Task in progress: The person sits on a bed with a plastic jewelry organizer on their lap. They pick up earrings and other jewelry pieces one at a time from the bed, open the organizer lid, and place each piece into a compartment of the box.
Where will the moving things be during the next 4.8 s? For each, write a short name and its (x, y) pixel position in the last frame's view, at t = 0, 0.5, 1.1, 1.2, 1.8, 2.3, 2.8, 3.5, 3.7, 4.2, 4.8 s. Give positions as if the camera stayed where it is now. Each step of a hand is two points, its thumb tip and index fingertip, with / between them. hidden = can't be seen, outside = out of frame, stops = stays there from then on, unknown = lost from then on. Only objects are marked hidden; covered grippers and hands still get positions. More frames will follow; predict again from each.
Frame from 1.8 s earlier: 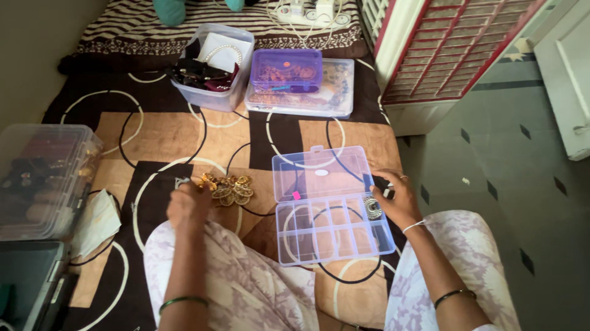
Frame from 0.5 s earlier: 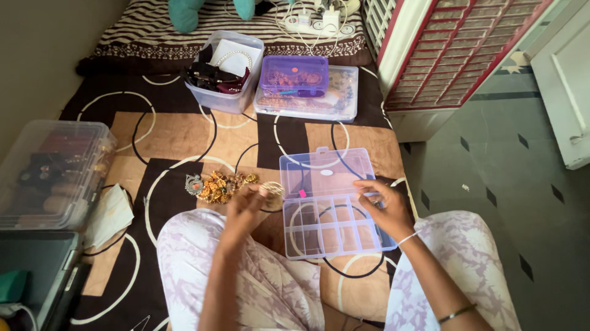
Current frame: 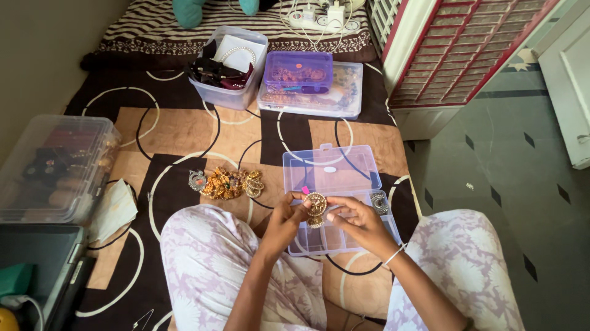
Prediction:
round gold pearl earrings: (315, 208) (317, 208) (311, 204) (310, 204) (311, 205) (309, 209) (309, 208) (274, 199) (259, 195) stops
left hand: (308, 204)/(308, 200) (311, 207)/(311, 203) (309, 206)/(303, 195) (314, 213)/(303, 194) (314, 214)/(304, 192) (318, 219)/(306, 191) (317, 218)/(306, 194) (287, 204)/(275, 192) (259, 203)/(256, 186) (241, 193)/(247, 185) (206, 177)/(188, 173)
right hand: (331, 218)/(327, 201) (327, 218)/(321, 206) (322, 223)/(317, 206) (323, 224)/(319, 207) (324, 224)/(323, 214) (328, 219)/(330, 210) (325, 220)/(324, 212) (323, 214)/(316, 210) (320, 218)/(314, 213) (319, 221)/(314, 218) (320, 224)/(320, 223)

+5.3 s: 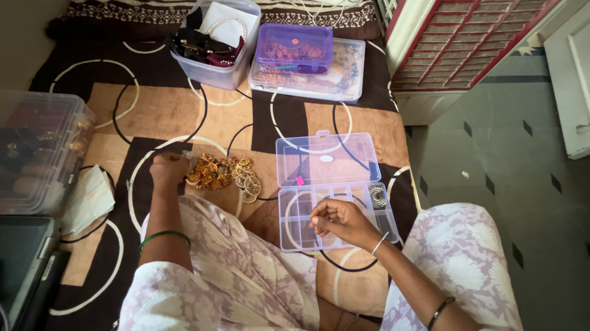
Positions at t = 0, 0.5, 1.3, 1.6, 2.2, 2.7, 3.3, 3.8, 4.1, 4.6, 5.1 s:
silver earring with orange stone: (188, 158) (224, 155) (313, 202) (318, 209) (324, 216) (339, 204) (344, 205) (347, 191) (350, 191) (356, 199) (352, 200)
silver earring with orange stone: (188, 158) (224, 155) (311, 202) (317, 209) (324, 214) (317, 198) (312, 195) (311, 198) (313, 201) (311, 202) (317, 201)
left hand: (186, 158)/(178, 158) (216, 153)/(214, 152) (312, 199)/(310, 186) (316, 203)/(315, 193) (317, 199)/(311, 190) (307, 185)/(309, 184) (308, 185)/(310, 178) (298, 183)/(299, 180) (303, 187)/(304, 183) (307, 187)/(310, 181) (309, 198)/(324, 193)
right hand: (315, 221)/(313, 220) (315, 220)/(313, 219) (329, 201)/(327, 193) (326, 203)/(324, 193) (324, 202)/(322, 194) (343, 188)/(337, 185) (340, 190)/(338, 187) (349, 186)/(347, 181) (355, 189)/(354, 183) (358, 190)/(357, 186) (354, 194)/(350, 191)

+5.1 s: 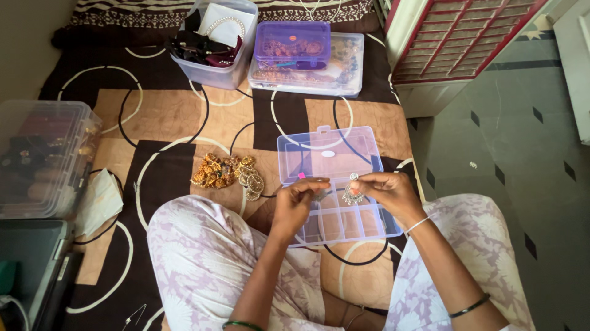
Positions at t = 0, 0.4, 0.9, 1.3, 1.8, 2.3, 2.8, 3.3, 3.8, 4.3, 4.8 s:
silver earring with orange stone: (354, 192) (345, 197) (343, 200) (342, 197) (343, 198) (363, 176) (366, 188) (365, 196) (365, 197) (367, 188) (365, 192)
silver earring with orange stone: (320, 194) (334, 204) (345, 212) (345, 217) (342, 220) (325, 205) (311, 192) stops
left hand: (313, 193)/(327, 187) (325, 204)/(343, 199) (341, 203)/(347, 208) (340, 201)/(346, 215) (346, 215)/(352, 210) (327, 196)/(330, 187) (308, 185)/(314, 177) stops
right hand: (357, 187)/(354, 184) (348, 196)/(345, 196) (345, 194)/(341, 195) (345, 194)/(340, 194) (346, 193)/(342, 191) (366, 176)/(367, 172) (372, 185)/(371, 175) (366, 190)/(363, 178) (363, 190)/(363, 181) (373, 180)/(369, 174) (367, 186)/(372, 181)

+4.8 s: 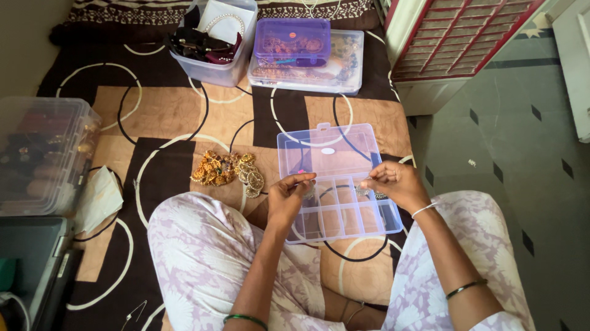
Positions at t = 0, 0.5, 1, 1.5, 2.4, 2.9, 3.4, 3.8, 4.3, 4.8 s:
silver earring with orange stone: (310, 191) (310, 191) (310, 191) (310, 191) (328, 193) (331, 202) (363, 182) (363, 181) (365, 182) (369, 184)
left hand: (307, 183)/(313, 175) (307, 182)/(314, 176) (308, 182)/(314, 175) (307, 182)/(314, 176) (325, 193)/(323, 171) (332, 201)/(330, 179) (324, 196)/(324, 178) (326, 192)/(324, 178) stops
right hand: (365, 183)/(370, 178) (370, 181)/(369, 176) (365, 182)/(363, 175) (365, 182)/(365, 179) (343, 184)/(339, 177) (344, 194)/(342, 189) (376, 176)/(374, 173) (374, 177)/(375, 174) (376, 177)/(373, 175) (373, 182)/(367, 175)

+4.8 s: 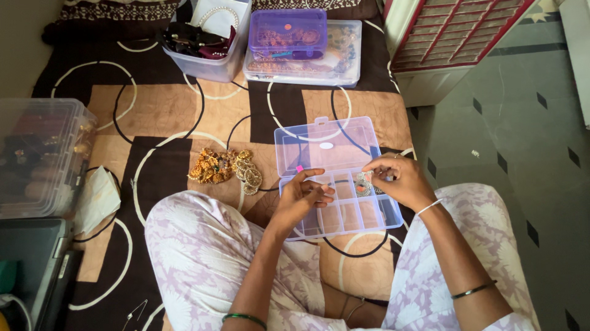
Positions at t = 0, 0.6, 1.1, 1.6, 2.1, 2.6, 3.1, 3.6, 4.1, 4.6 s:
round gold pearl earrings: (250, 180) (250, 180) (250, 180) (250, 180) (250, 180) (250, 180) (250, 180) (250, 180) (250, 180) (263, 183)
left hand: (324, 186)/(322, 173) (324, 186)/(323, 172) (325, 187)/(324, 173) (325, 187)/(324, 173) (324, 187)/(323, 173) (311, 177)/(312, 166) (309, 176)/(311, 166) (251, 169)/(247, 160) (255, 168)/(234, 153) (262, 183)/(257, 170)
right hand: (371, 178)/(366, 171) (370, 176)/(373, 154) (366, 178)/(362, 170) (359, 179)/(355, 166) (374, 170)/(368, 166) (384, 182)/(360, 180) (383, 183)/(360, 177) (378, 174)/(364, 173) (373, 174)/(364, 169) (373, 173)/(364, 168)

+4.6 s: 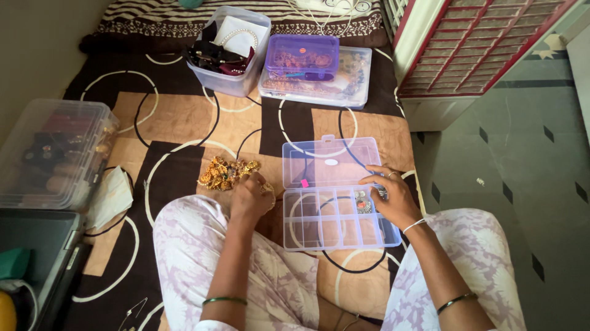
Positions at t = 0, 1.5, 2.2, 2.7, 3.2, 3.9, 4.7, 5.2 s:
small gold earring: hidden hidden hidden (229, 170) (266, 183) (327, 203) (345, 187) (345, 206)
left hand: (265, 191)/(261, 179) (231, 180)/(230, 166) (222, 178)/(226, 170) (228, 167)/(226, 164) (283, 185)/(286, 178) (325, 210)/(321, 185) (306, 196)/(307, 183) (302, 196)/(307, 184)
right hand: (373, 190)/(364, 184) (372, 189)/(362, 180) (370, 189)/(361, 181) (370, 187)/(361, 179) (355, 190)/(347, 183) (333, 204)/(327, 198) (350, 188)/(348, 182) (347, 207)/(345, 203)

